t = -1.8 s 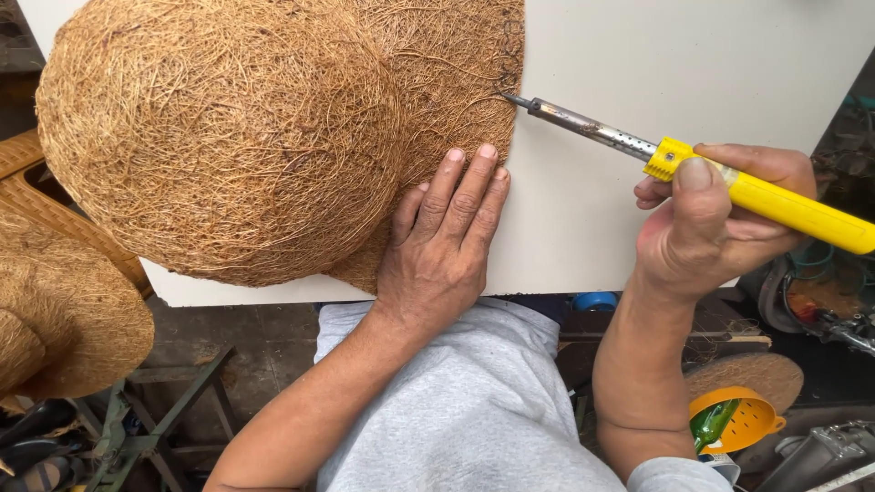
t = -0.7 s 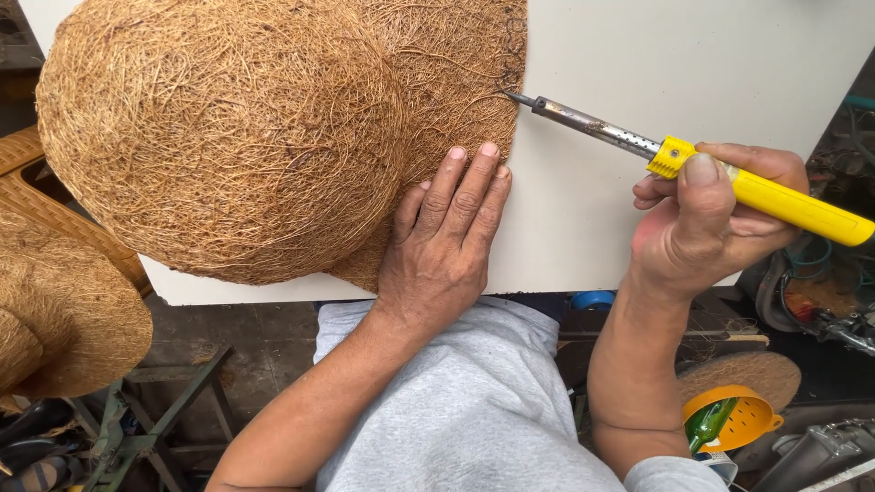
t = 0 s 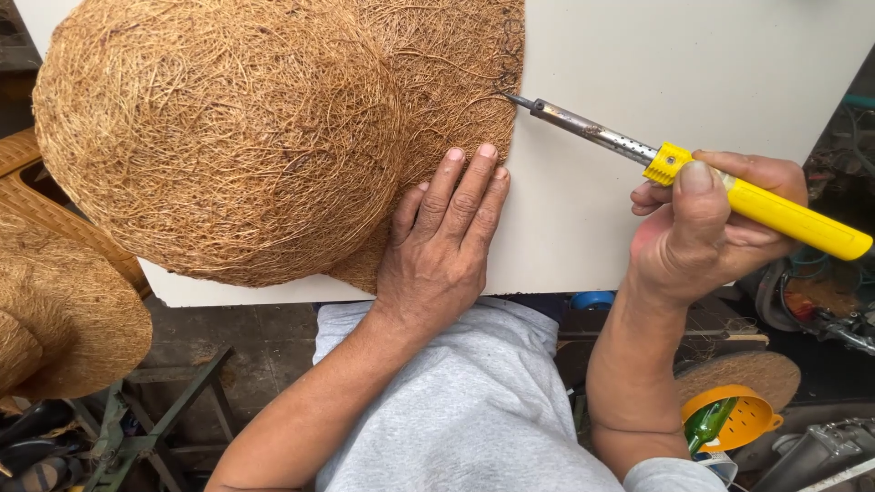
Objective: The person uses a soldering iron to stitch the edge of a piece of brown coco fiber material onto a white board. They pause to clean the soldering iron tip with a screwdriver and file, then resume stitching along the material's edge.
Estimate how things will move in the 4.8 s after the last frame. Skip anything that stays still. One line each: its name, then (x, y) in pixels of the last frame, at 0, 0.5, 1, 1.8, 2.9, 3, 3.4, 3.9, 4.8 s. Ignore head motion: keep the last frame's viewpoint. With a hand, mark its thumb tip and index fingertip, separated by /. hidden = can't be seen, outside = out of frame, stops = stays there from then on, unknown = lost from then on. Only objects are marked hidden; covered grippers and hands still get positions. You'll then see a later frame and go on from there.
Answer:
yellow-handled soldering iron: (681, 168) (683, 176) (680, 181) (681, 182) (680, 183) (681, 183) (681, 183) (819, 487) (700, 187)
right hand: (700, 170)/(709, 168) (696, 178)/(709, 176) (694, 181)/(714, 182) (696, 182)/(712, 183) (694, 184)/(714, 184) (695, 184)/(715, 185) (692, 184)/(713, 184) outside (712, 192)/(729, 188)

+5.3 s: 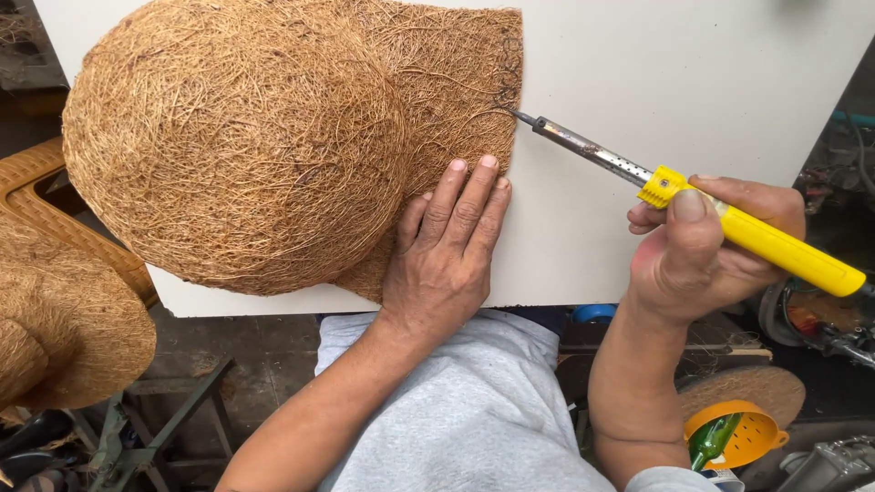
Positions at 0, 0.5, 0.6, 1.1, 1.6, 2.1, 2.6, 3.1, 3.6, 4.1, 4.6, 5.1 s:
right hand: (689, 195)/(710, 193) (684, 196)/(709, 198) (686, 198)/(708, 199) (687, 201)/(711, 200) (684, 201)/(713, 202) (686, 200)/(712, 206) (685, 203)/(714, 207) (679, 210)/(705, 212) (684, 210)/(706, 208) (685, 203)/(713, 206) stops

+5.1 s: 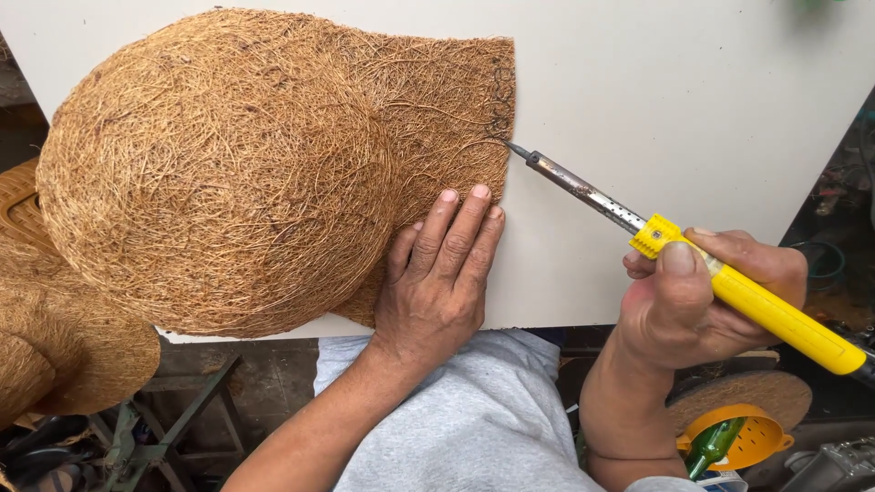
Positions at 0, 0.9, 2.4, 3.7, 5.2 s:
yellow-handled soldering iron: (669, 245) (668, 245) (683, 199) (687, 203) (696, 184)
right hand: (687, 248)/(714, 249) (685, 250)/(712, 248) (704, 200)/(718, 194) (704, 202)/(729, 199) (726, 185)/(736, 180)

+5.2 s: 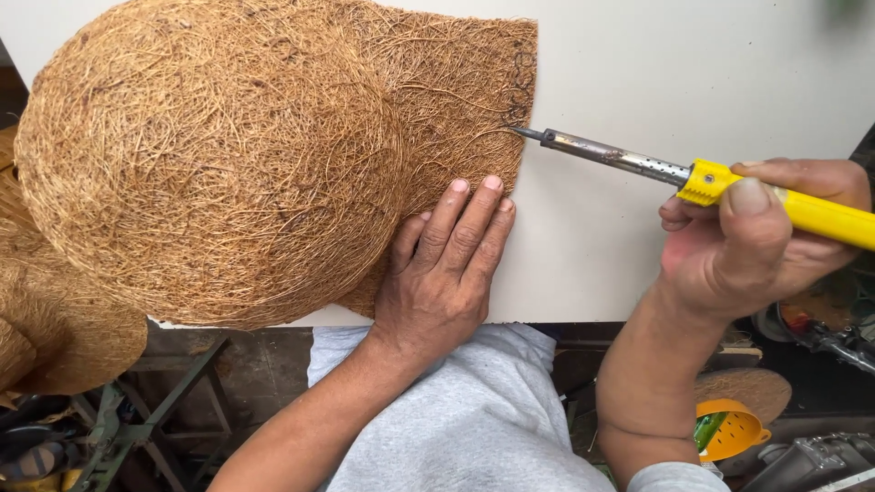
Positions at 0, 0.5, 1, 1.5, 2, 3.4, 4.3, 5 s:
yellow-handled soldering iron: (716, 186) (714, 166) (714, 154) (713, 153) (711, 150) (711, 163) (726, 185) (707, 215)
brown coco fiber hat: (267, 157) (267, 157) (267, 157) (267, 157) (267, 157) (267, 157) (275, 121) (287, 149)
left hand: (476, 254)/(509, 204) (475, 251)/(510, 204) (477, 252)/(511, 205) (477, 252)/(511, 207) (478, 252)/(511, 205) (478, 253)/(514, 195) (449, 253)/(504, 204) (378, 249)/(417, 211)
right hand: (750, 188)/(757, 183) (740, 161)/(747, 162) (741, 148)/(756, 145) (744, 145)/(751, 139) (741, 144)/(741, 139) (736, 161)/(739, 156) (764, 193)/(768, 184) (734, 226)/(749, 199)

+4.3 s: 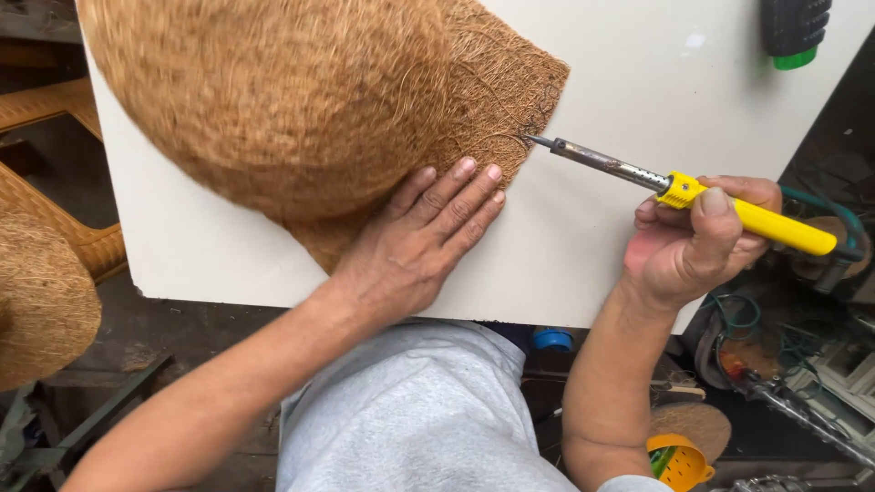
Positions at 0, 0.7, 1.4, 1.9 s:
yellow-handled soldering iron: (682, 193) (670, 208) (632, 105) (622, 84)
brown coco fiber hat: (314, 89) (321, 114) (345, 91) (388, 106)
left hand: (447, 237)/(501, 194) (388, 218)/(427, 188) (345, 168)/(394, 165) (348, 154)/(318, 89)
right hand: (711, 197)/(713, 194) (691, 213)/(701, 197) (649, 100)/(660, 76) (649, 60)/(651, 50)

